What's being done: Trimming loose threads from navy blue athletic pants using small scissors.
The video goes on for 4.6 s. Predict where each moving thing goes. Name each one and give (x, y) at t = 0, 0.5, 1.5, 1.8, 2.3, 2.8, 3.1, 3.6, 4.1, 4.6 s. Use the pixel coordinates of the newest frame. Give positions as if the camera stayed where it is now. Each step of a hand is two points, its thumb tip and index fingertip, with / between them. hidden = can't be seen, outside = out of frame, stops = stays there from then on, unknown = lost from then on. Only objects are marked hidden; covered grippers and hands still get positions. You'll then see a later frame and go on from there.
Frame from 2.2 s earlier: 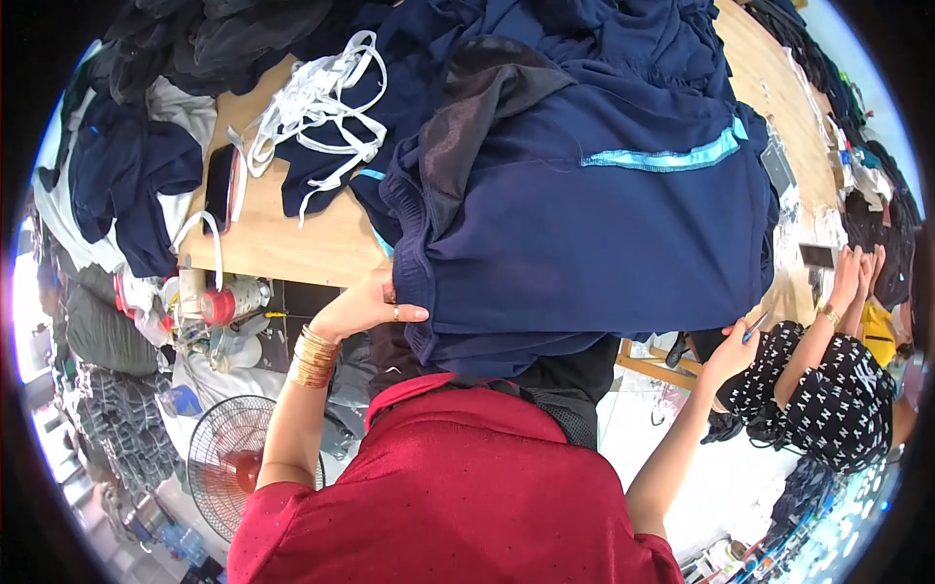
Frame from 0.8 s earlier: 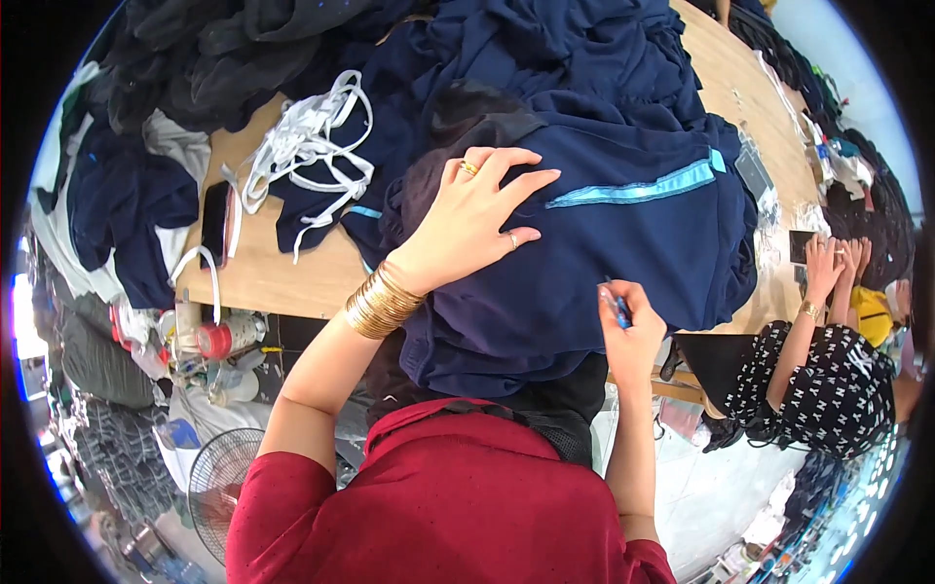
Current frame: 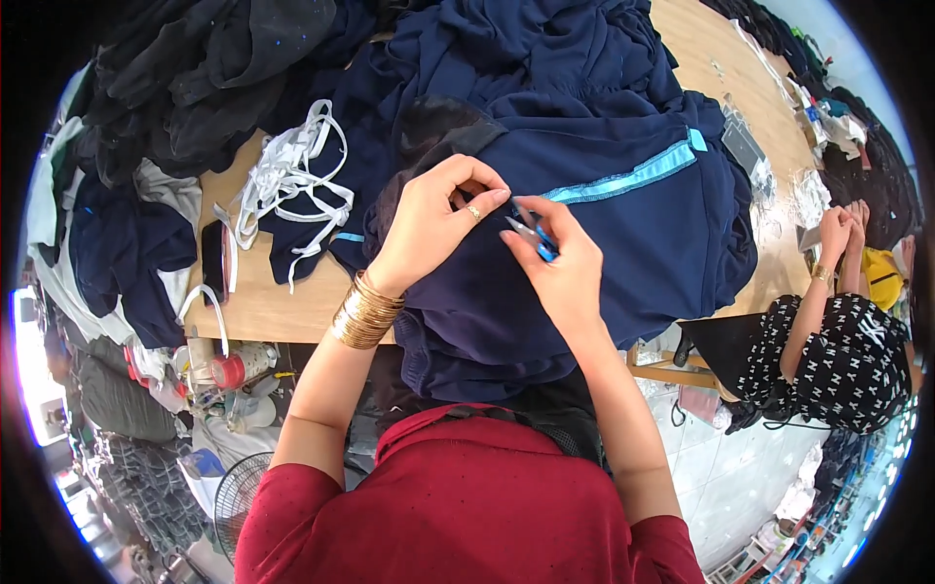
small blue-handled thread scissors: (533, 235) (564, 195) (608, 218) (567, 233) (546, 222) (552, 221) (547, 221) (636, 240) (542, 213) (552, 224)
navy athletic pants with light blue stripe: (548, 234) (535, 247) (538, 247) (531, 255) (527, 256) (528, 258) (527, 254) (542, 247) (531, 252) (530, 259)
left hand: (499, 195)/(497, 187) (491, 203)/(494, 188) (514, 210)/(517, 202) (510, 200)/(508, 191) (511, 199)/(508, 191) (508, 188)/(505, 186) (513, 187)/(510, 185) (390, 285)/(376, 285) (501, 239)/(501, 200) (497, 233)/(495, 222)
right hand: (515, 238)/(526, 203) (529, 197)/(531, 196) (582, 219)/(597, 211) (549, 243)/(571, 225) (533, 225)/(557, 224) (538, 224)/(557, 220) (536, 224)/(562, 226) (621, 243)/(637, 237) (531, 222)/(535, 193) (538, 223)/(540, 207)

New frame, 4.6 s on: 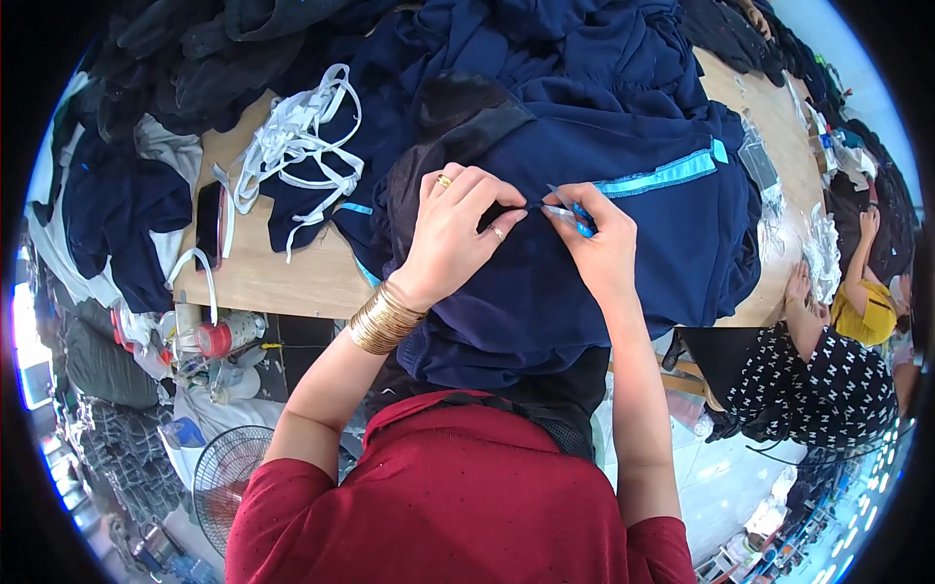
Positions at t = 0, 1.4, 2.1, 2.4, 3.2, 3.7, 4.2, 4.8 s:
small blue-handled thread scissors: (570, 215) (610, 228) (562, 220) (565, 218) (621, 241) (614, 237) (544, 184) (539, 151)
navy athletic pants with light blue stripe: (541, 248) (544, 245) (536, 247) (538, 245) (550, 232) (552, 237) (535, 241) (529, 237)
left hand: (513, 217)/(513, 206) (530, 210)/(524, 199) (525, 194)/(520, 185) (526, 189)/(519, 183) (485, 154)/(492, 142) (471, 140)/(465, 116) (465, 133)/(472, 131) (480, 162)/(485, 149)
right hand: (555, 212)/(560, 196) (576, 217)/(587, 209) (550, 225)/(579, 228) (552, 222)/(581, 224) (602, 250)/(622, 240) (592, 247)/(614, 230) (520, 187)/(530, 161) (510, 152)/(521, 154)

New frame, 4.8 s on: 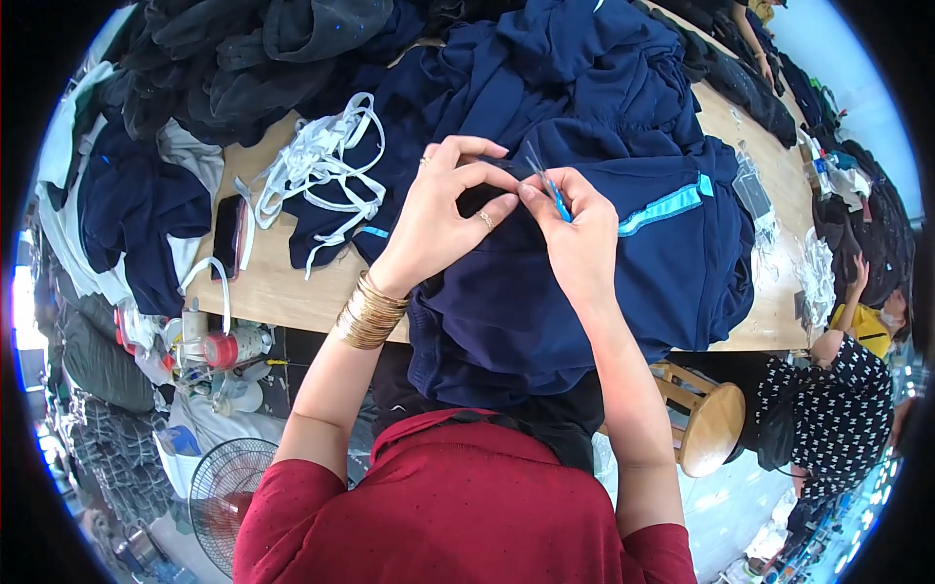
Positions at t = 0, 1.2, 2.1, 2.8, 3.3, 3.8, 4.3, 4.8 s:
small blue-handled thread scissors: (551, 187) (528, 207) (635, 254) (639, 255) (641, 260) (623, 252) (624, 259) (618, 254)
navy athletic pants with light blue stripe: (538, 266) (526, 265) (584, 266) (573, 272) stops
left hand: (499, 196)/(504, 184) (488, 171)/(491, 175) (581, 209)/(592, 207) (563, 222)/(571, 217) (579, 214)/(580, 206) (595, 195)/(584, 195) (569, 223)/(584, 223) (578, 216)/(589, 212)
right hand: (525, 187)/(534, 190) (520, 213)/(547, 205) (624, 252)/(629, 237) (629, 255)/(634, 240) (628, 258)/(637, 246) (612, 253)/(624, 251) stops

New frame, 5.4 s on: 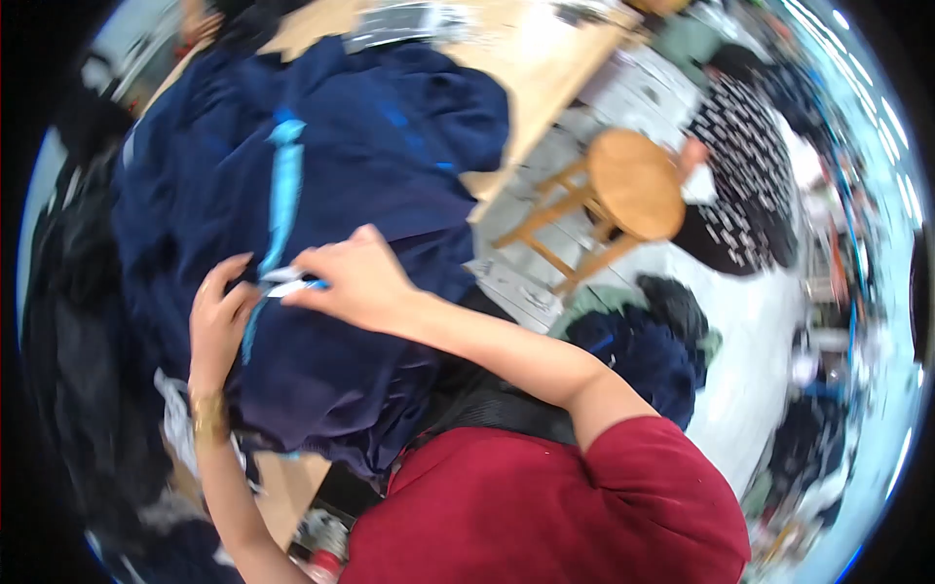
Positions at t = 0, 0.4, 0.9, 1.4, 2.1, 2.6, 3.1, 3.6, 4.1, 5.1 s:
small blue-handled thread scissors: (292, 283) (292, 284) (314, 280) (290, 279) (284, 283) (285, 282) (317, 247) (286, 286) (329, 331) (351, 243)
navy athletic pants with light blue stripe: (321, 333) (315, 333) (312, 335) (293, 339) (297, 340) (298, 340) (302, 335) (297, 352) (287, 358) (276, 363)
left hand: (251, 299)/(247, 293) (235, 291)/(238, 289) (256, 292)/(248, 290) (239, 275)/(255, 300) (245, 273)/(266, 290) (245, 275)/(268, 288) (209, 297)/(209, 295) (247, 364)/(236, 356) (257, 349)/(249, 349) (208, 355)/(180, 353)
right hand: (293, 301)/(306, 274) (296, 302)/(310, 274) (306, 303)/(316, 266) (289, 293)/(294, 265) (286, 294)/(288, 268) (287, 294)/(289, 268) (309, 270)/(316, 235) (288, 287)/(263, 278) (325, 346)/(323, 324) (330, 267)/(334, 238)

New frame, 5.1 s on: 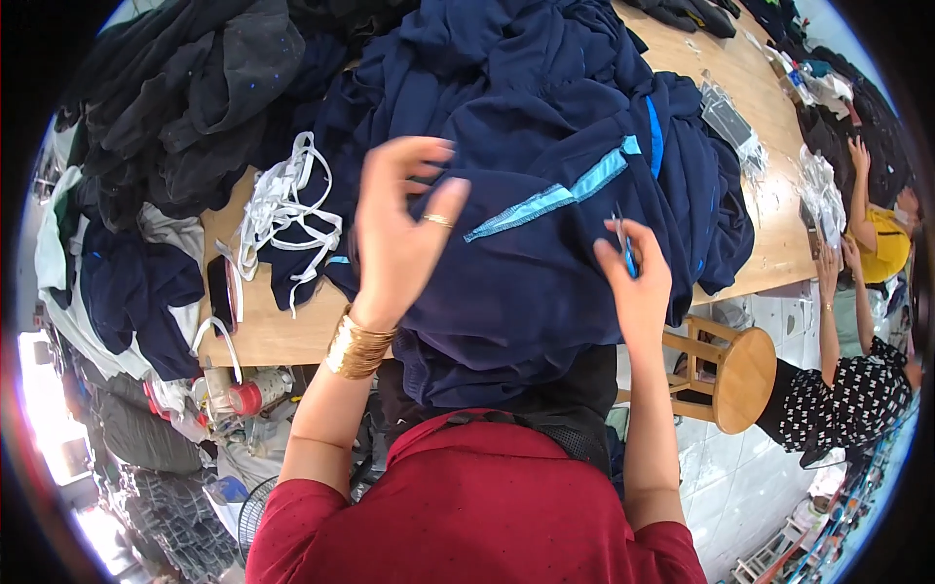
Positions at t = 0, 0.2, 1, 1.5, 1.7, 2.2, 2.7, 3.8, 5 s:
small blue-handled thread scissors: (624, 244) (631, 205) (724, 225) (721, 239) (707, 238) (636, 265) (630, 261) (711, 255) (692, 226)
navy athletic pants with light blue stripe: (523, 263) (546, 257) (571, 267) (571, 286) (570, 289) (555, 292) (554, 293) (586, 304) (519, 290)
left hand: (460, 190)/(441, 159) (525, 216)/(520, 193) (515, 244)/(519, 221) (609, 226)/(587, 237) (613, 224)/(600, 242) (614, 221)/(607, 234) (617, 225)/(605, 241) (580, 274)/(594, 250) (365, 260)/(359, 247)
right hand: (597, 241)/(611, 227) (610, 200)/(617, 184) (701, 220)/(701, 220) (696, 229)/(700, 231) (680, 236)/(704, 223) (620, 270)/(643, 265) (621, 266)/(641, 257) (676, 252)/(671, 233) (681, 229)/(688, 217)

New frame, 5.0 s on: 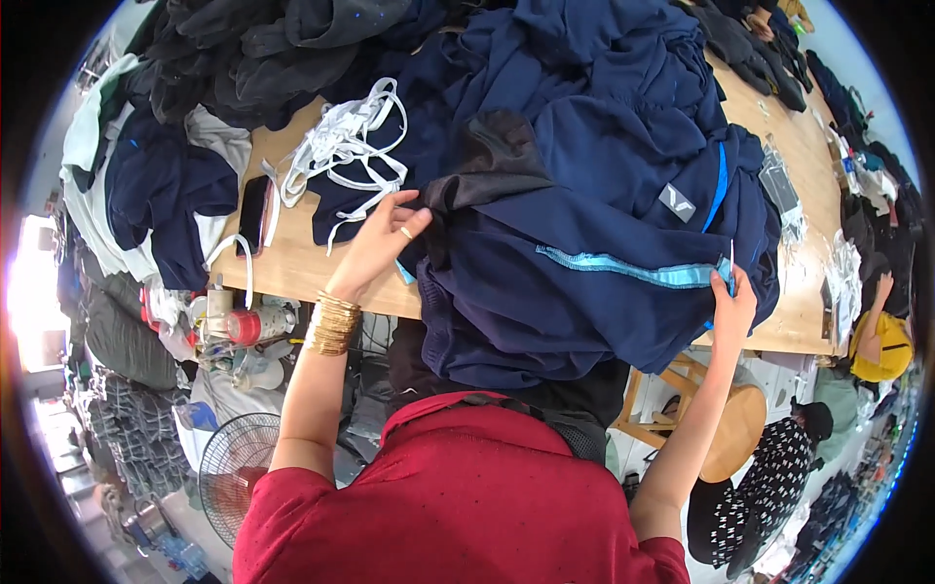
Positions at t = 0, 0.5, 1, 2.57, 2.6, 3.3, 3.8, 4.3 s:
small blue-handled thread scissors: (730, 273) (862, 297) hidden (784, 324) (786, 323) (652, 285) (648, 281) (657, 282)
navy athletic pants with light blue stripe: (570, 285) (631, 285) (735, 86) (615, 183) (614, 184) (626, 172) (631, 175) (623, 172)
left hand: (426, 215)/(419, 202) (458, 179)/(474, 154) outside (587, 200)/(584, 202) (591, 201)/(588, 206) (623, 224)/(620, 234) (624, 234)/(619, 238) (608, 235)/(610, 235)
right hand: (721, 273)/(729, 264) (851, 287)/(850, 271) unknown

